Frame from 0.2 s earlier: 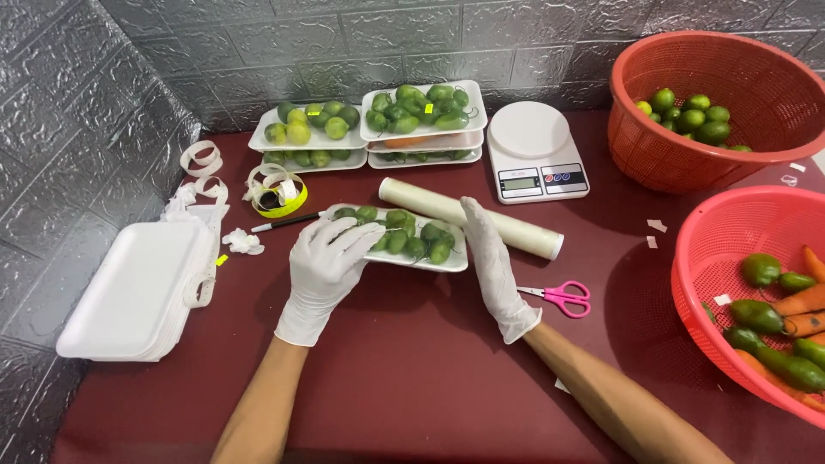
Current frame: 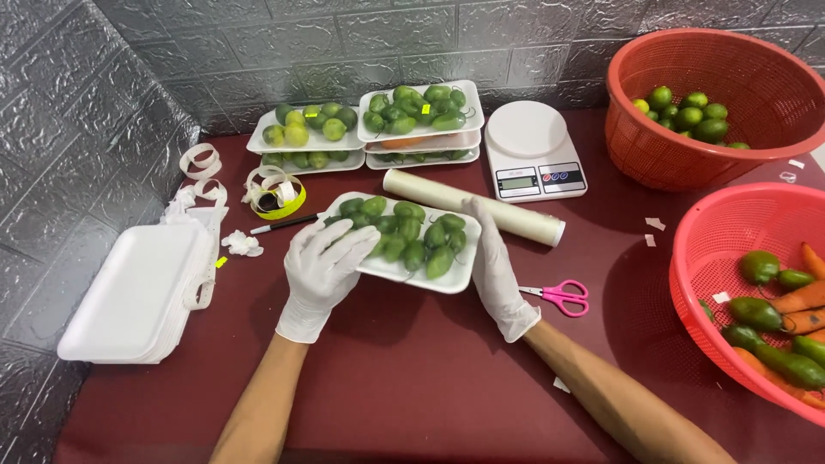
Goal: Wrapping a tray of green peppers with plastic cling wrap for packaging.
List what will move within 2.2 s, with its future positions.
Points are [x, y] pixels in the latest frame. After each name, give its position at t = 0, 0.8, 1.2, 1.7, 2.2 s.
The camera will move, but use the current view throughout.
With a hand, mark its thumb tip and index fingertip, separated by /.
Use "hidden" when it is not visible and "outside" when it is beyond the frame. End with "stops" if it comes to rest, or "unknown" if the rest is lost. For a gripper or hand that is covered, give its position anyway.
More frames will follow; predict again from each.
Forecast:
white tray of green peppers: [401, 241] [405, 266] [406, 270] [407, 274] [405, 284]
roll of cling wrap: [473, 206] [472, 210] [472, 210] [465, 222] [470, 214]
left hand: [366, 244]/[377, 240] [343, 216]/[354, 202] [351, 217]/[364, 210] [355, 219]/[368, 218] [360, 230]/[371, 225]
right hand: [485, 229]/[467, 201] [470, 218]/[451, 235] [467, 220]/[454, 238] [452, 215]/[437, 229] [466, 224]/[458, 215]

